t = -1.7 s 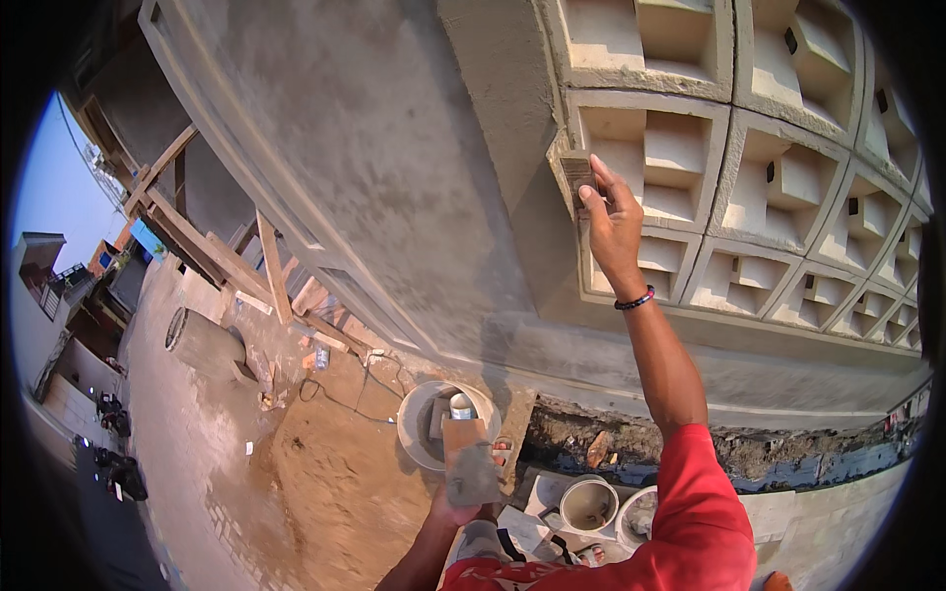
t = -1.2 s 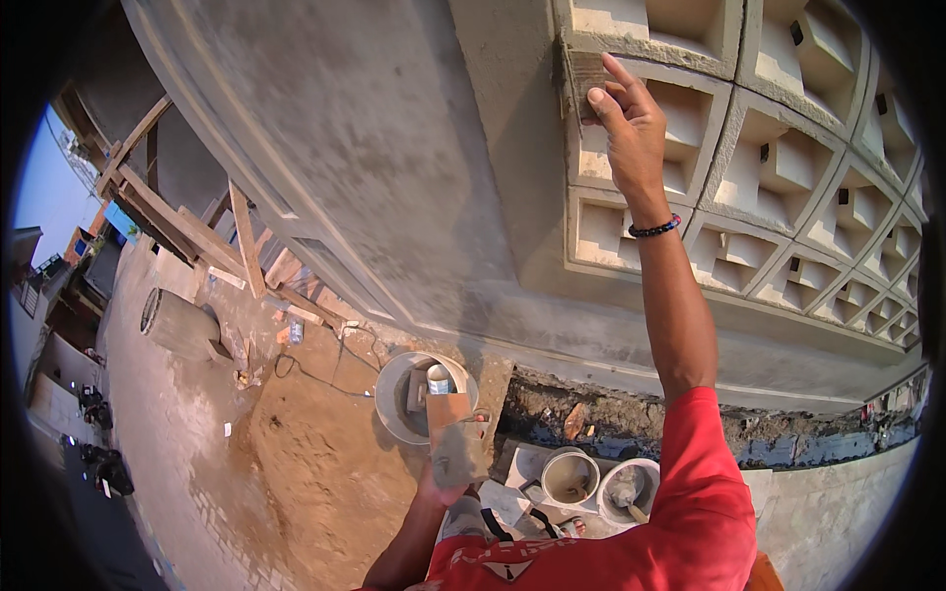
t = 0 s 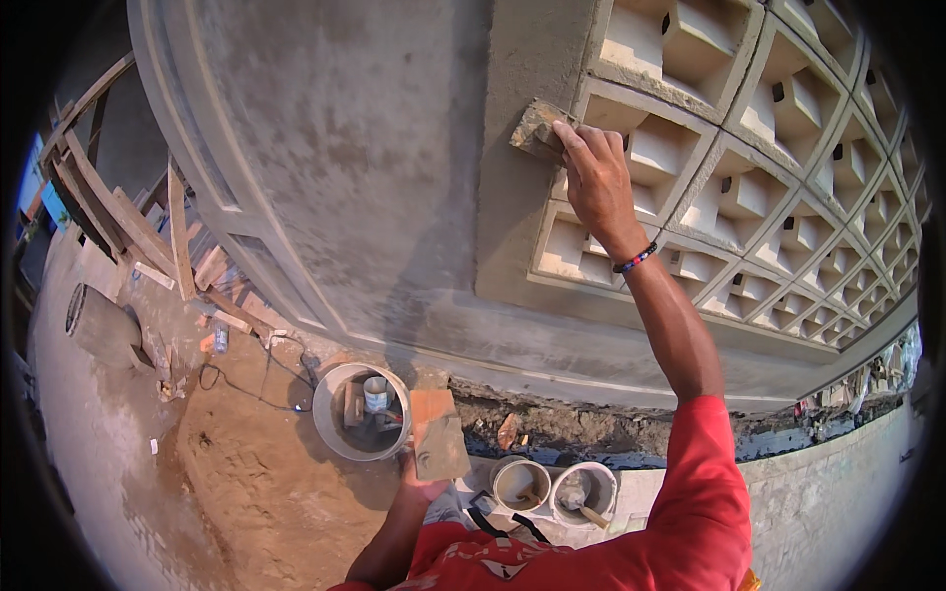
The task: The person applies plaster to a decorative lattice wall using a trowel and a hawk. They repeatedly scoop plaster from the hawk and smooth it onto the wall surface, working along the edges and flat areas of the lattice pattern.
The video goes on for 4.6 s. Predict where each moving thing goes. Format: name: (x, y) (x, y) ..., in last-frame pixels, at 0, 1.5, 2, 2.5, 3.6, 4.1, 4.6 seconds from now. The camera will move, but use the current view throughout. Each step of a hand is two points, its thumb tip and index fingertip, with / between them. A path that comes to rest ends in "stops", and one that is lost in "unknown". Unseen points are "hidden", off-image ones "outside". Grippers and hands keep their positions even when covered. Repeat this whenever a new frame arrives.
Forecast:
small rectangular plastering trowel: (547, 134) (532, 428) (531, 465) (582, 241) (536, 160) (563, 29) (545, 123)
orange plaster hawk board: (438, 434) (490, 421) (475, 405) (452, 414) (450, 416) (439, 422) (432, 425)
left hand: (418, 439)/(439, 431) (471, 409)/(491, 414) (460, 396)/(474, 401) (435, 409)/(449, 407) (430, 416)/(444, 415) (423, 423)/(437, 419) (415, 424)/(430, 421)
right hand: (575, 157)/(560, 122) (539, 423)/(528, 406) (547, 465)/(529, 454) (600, 257)/(589, 233) (565, 177)/(538, 150) (596, 49)/(582, 14) (567, 133)/(563, 101)

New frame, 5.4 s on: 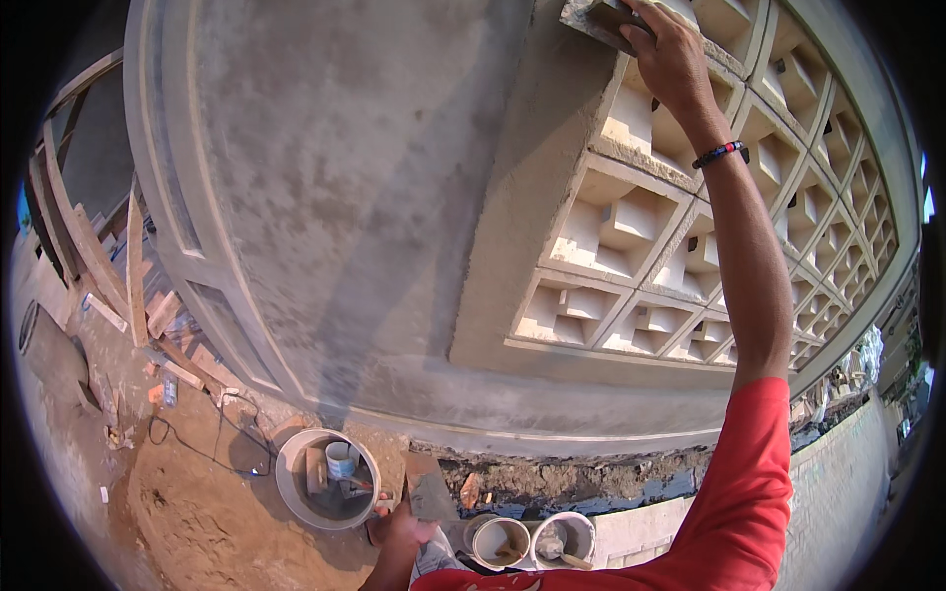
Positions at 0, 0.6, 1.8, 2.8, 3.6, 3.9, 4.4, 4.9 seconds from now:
small rectangular plastering trowel: (603, 19) (554, 130) (506, 254) (498, 298) (503, 266) (590, 215) (585, 149) (564, 269)
orange plaster hawk board: (429, 488) (429, 490) (448, 489) (431, 508) (434, 506) (423, 503) (426, 504) (430, 499)
left hand: (411, 490)/(425, 485) (416, 493)/(427, 488) (434, 492)/(447, 486) (407, 507)/(427, 500) (408, 511)/(427, 504) (403, 506)/(421, 500) (406, 508)/(425, 501) (410, 503)/(428, 497)
right hand: (627, 24)/outside (581, 144)/(576, 108) (533, 274)/(507, 250) (522, 311)/(508, 292) (526, 284)/(509, 265) (599, 222)/(598, 199) (590, 148)/(593, 130) (575, 273)/(571, 252)

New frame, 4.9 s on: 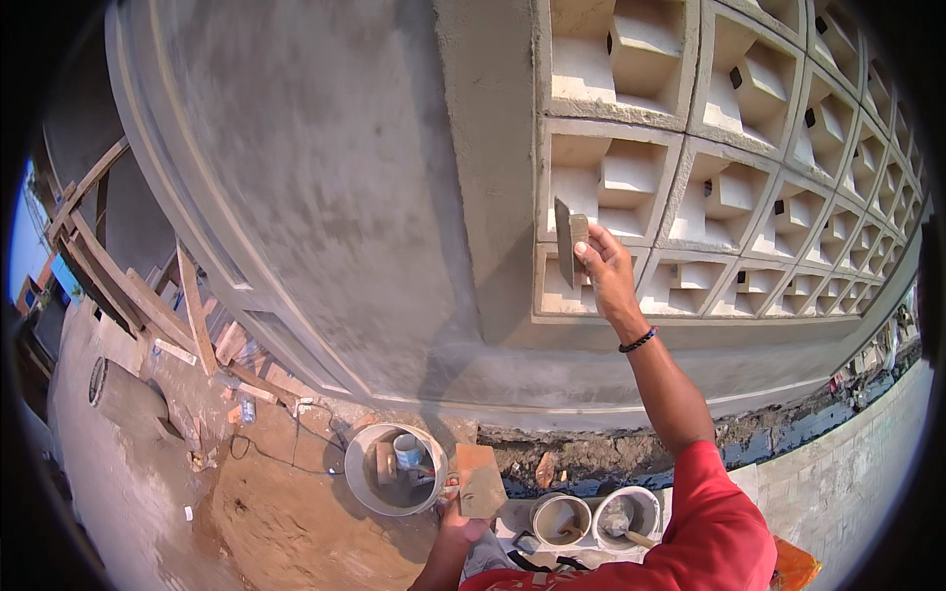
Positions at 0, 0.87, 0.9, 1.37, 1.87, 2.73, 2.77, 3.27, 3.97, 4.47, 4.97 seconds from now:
small rectangular plastering trowel: (569, 241) (542, 176) (545, 186) outside (542, 120) (482, 73) (479, 51) (489, 152) (553, 7) outside (511, 164)
right hand: (579, 243)/(575, 222) (558, 172)/(556, 147) (560, 186)/(558, 161) outside (555, 123)/(554, 101) (518, 44)/(496, 20) (525, 16)/outside (522, 126)/(492, 102) (556, 3)/outside outside (545, 183)/(520, 161)

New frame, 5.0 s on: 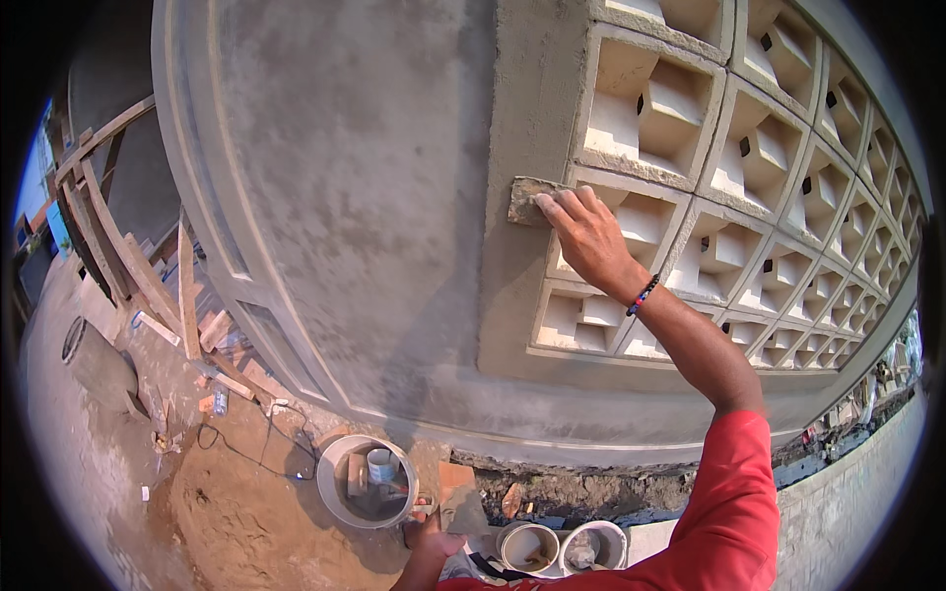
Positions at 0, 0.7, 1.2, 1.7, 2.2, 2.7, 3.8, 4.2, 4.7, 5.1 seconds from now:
small rectangular plastering trowel: (538, 202) (525, 301) (577, 214) (552, 360) (564, 492) (563, 483) (555, 482) (559, 366) (558, 276) (557, 268)
orange plaster hawk board: (461, 499) (464, 507) (450, 509) (456, 502) (488, 466) (540, 488) (463, 505) (388, 545) (369, 554) (367, 555)
left hand: (450, 510)/(462, 505) (439, 510)/(458, 502) (429, 516)/(449, 508) (438, 503)/(457, 498) (469, 472)/(483, 462) (521, 482)/(538, 475) (446, 488)/(454, 495) (366, 542)/(377, 539) (353, 551)/(366, 549) (351, 555)/(364, 548)
right hand: (565, 225)/(546, 202) (545, 317)/(529, 297) (587, 221)/(585, 201) (556, 364)/(556, 349) (582, 483)/(571, 464) (580, 481)/(569, 459) (567, 485)/(554, 472) (571, 377)/(556, 353) (569, 284)/(566, 262) (567, 276)/(569, 253)

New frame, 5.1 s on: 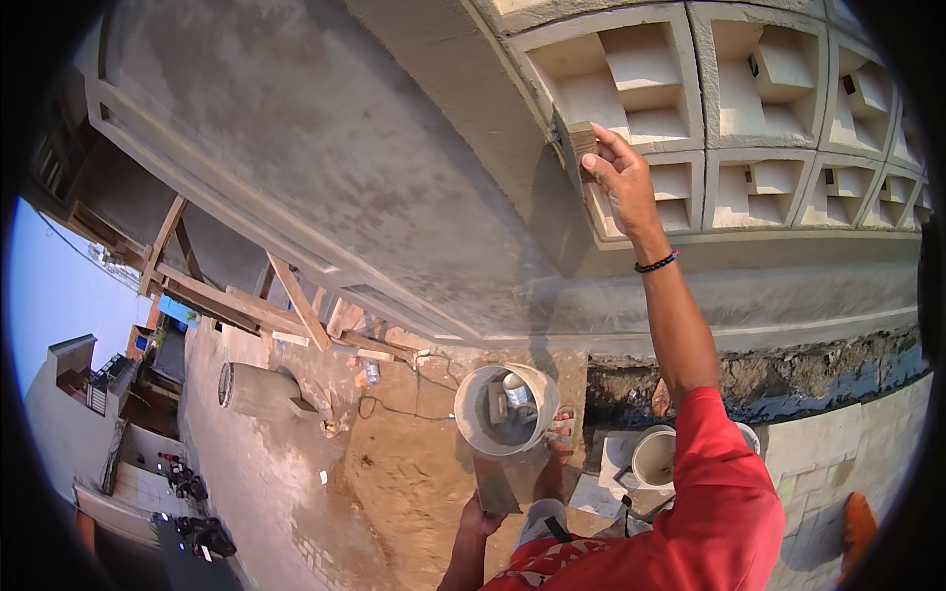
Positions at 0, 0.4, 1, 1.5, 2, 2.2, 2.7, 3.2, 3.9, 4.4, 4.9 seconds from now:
small rectangular plastering trowel: (575, 152) (561, 154) (610, 231) (556, 136) (591, 219) (551, 166) (521, 137) (581, 276) (565, 222) (562, 235) (568, 227)
orange plaster hawk board: (495, 485) (500, 485) (506, 482) (513, 481) (520, 479) (513, 478) (520, 484) (519, 483) (497, 479) (502, 479) (509, 478)
left hand: (479, 487)/(491, 478) (481, 488)/(496, 480) (493, 481)/(505, 475) (498, 483)/(508, 475) (503, 479)/(517, 473) (497, 482)/(509, 475) (503, 488)/(513, 479) (503, 486)/(516, 480) (480, 478)/(493, 472) (484, 478)/(497, 471) (493, 477)/(506, 471)
right hand: (587, 158)/(586, 129) (576, 159)/(575, 131) (608, 220)/(606, 192) (572, 143)/(571, 115) (600, 224)/(606, 202) (564, 190)/(569, 165) (559, 154)/(534, 127) (599, 276)/(591, 254) (569, 248)/(570, 224) (583, 251)/(564, 233) (595, 241)/(571, 224)

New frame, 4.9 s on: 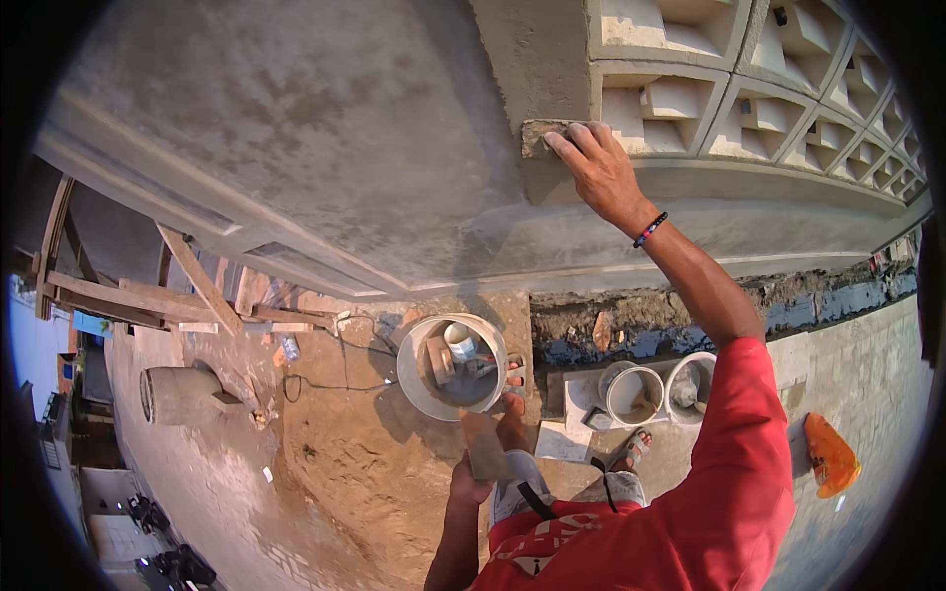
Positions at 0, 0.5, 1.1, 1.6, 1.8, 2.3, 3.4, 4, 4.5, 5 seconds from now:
small rectangular plastering trowel: (551, 140) (612, 258) (660, 356) (660, 405) (705, 396) (691, 406) (707, 414) (642, 298) (646, 205) hidden
orange plaster hawk board: (485, 446) (497, 438) (588, 388) (607, 391) (608, 397) (634, 399) (574, 421) (488, 445) (501, 402) (530, 350)
left hand: (465, 449)/(480, 439) (482, 440)/(498, 431) (567, 400)/(590, 387) (582, 399)/(611, 385) (585, 413)/(609, 393) (614, 402)/(633, 394) (550, 434)/(584, 415) (478, 459)/(491, 441) (491, 414)/(512, 395) (516, 366)/(531, 351)
right hand: (583, 157)/(557, 136) (625, 260)/(607, 249) (669, 374)/(667, 342) (678, 416)/(672, 392) (709, 401)/(699, 368) (711, 409)/(691, 382) (718, 425)/(703, 407) (657, 312)/(636, 287) (667, 218)/(638, 184) unknown

